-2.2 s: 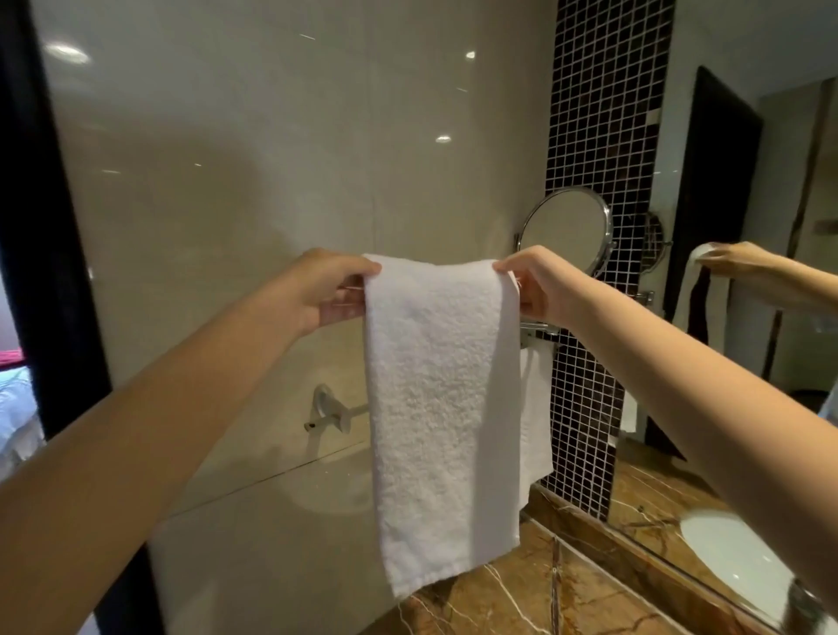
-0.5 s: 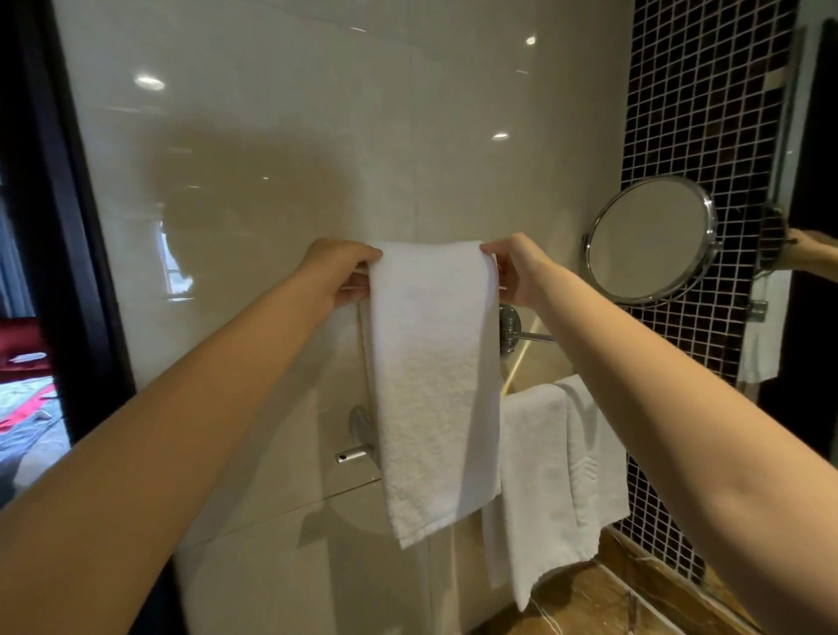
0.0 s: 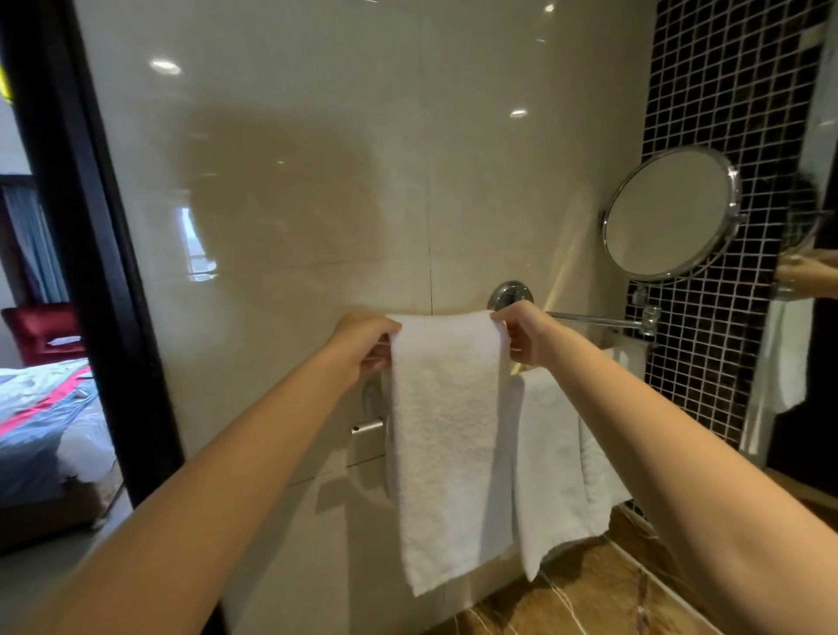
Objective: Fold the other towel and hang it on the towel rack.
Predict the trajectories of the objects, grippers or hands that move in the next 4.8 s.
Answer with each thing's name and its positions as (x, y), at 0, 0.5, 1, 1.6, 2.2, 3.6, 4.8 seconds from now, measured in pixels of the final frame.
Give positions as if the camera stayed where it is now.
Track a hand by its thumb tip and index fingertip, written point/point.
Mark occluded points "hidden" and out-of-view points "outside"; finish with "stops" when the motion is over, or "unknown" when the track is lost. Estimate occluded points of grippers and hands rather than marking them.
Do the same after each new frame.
white folded hand towel: (452, 445) (448, 465) (456, 482) (457, 496) (458, 501) (457, 502) (464, 508)
left hand: (400, 330)/(397, 330) (393, 364)/(390, 363) (391, 383)/(393, 384) (401, 398)/(394, 403) (404, 409)/(390, 398) (415, 460)/(399, 453) (428, 475)/(422, 476)
right hand: (489, 324)/(491, 329) (483, 347)/(486, 352) (487, 361)/(487, 365) (495, 377)/(501, 373) (493, 389)/(494, 383) (486, 446)/(481, 432) (495, 465)/(493, 465)

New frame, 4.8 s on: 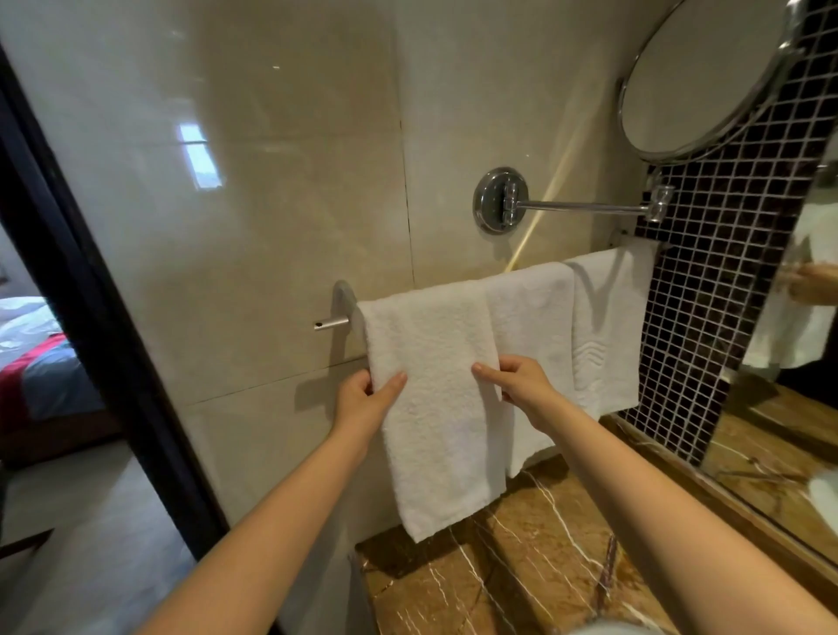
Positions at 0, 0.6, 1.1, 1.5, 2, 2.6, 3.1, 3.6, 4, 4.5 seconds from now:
white folded hand towel: (439, 406) (443, 416) (443, 417) (446, 423) (443, 420) stops
left hand: (401, 375)/(396, 376) (405, 409)/(405, 413) (426, 456)/(423, 460) (428, 488)/(427, 494) (431, 504)/(428, 502) (429, 521)/(426, 519) (433, 534)/(431, 535) (444, 552)/(441, 567) (434, 553)/(425, 585) (436, 550)/(433, 567)
right hand: (473, 366)/(471, 367) (481, 399)/(480, 403) (486, 431)/(489, 438) (490, 455)/(492, 462) (496, 480)/(496, 485) (499, 504)/(500, 499) (502, 514)/(510, 524) (507, 507)/(526, 531) (503, 513)/(511, 534) (506, 512)/(509, 515)

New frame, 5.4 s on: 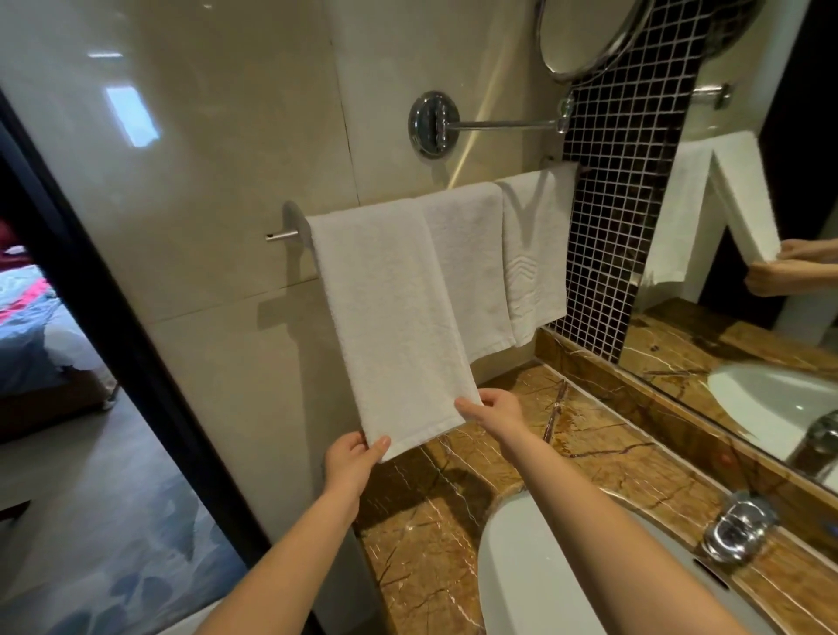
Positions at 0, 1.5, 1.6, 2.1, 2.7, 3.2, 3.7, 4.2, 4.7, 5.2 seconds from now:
white folded hand towel: (390, 325) (382, 314) (382, 315) (375, 304) (376, 313) stops
left hand: (386, 439)/(380, 434) (349, 307)/(341, 313) (352, 306)/(341, 311) (331, 216)/(333, 199) (334, 231)/(343, 218) (339, 233)/(344, 220) (341, 234)/(345, 220) (386, 193)/(380, 178) (440, 209)/(442, 187) (437, 215)/(444, 200)
right hand: (455, 401)/(457, 403) (413, 278)/(405, 287) (411, 280)/(405, 293) (391, 383)/(404, 387) (370, 396)/(366, 396) (355, 408)/(355, 414) (365, 417)/(361, 423) (448, 371)/(441, 381) (456, 348)/(447, 361) (444, 361)/(441, 363)

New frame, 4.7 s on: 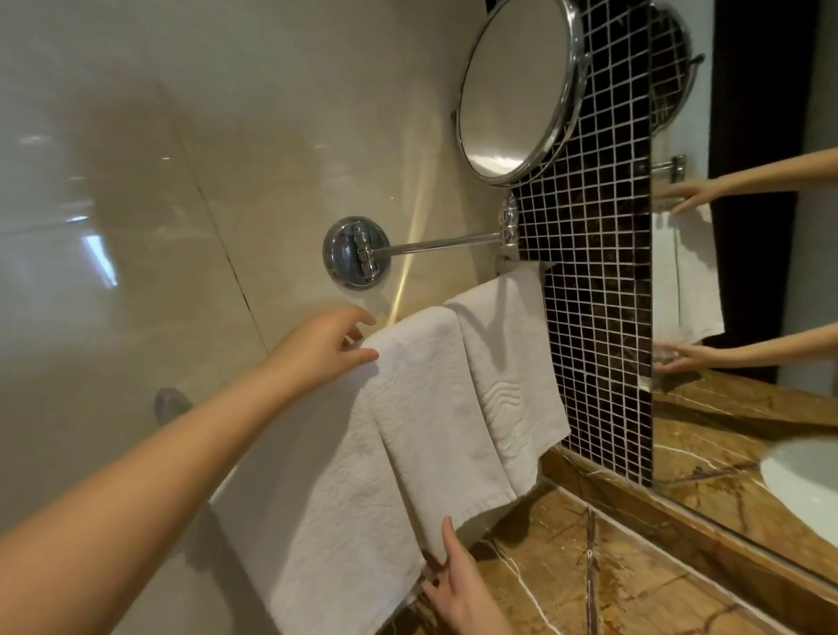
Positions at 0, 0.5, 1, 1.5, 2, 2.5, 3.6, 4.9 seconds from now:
left hand: (375, 354)/(375, 323) (374, 360)/(380, 339) (375, 361)/(378, 337) (386, 352)/(381, 334) (464, 322)/(462, 292) (467, 313)/(465, 295) (467, 317)/(461, 295) (376, 358)/(371, 343)
right hand: (439, 513)/(431, 527) (426, 538)/(423, 535) (418, 536)/(411, 537) (439, 545)/(442, 542) (517, 467)/(499, 476) (499, 462)/(488, 464) (503, 477)/(501, 481) (475, 340)/(448, 288)

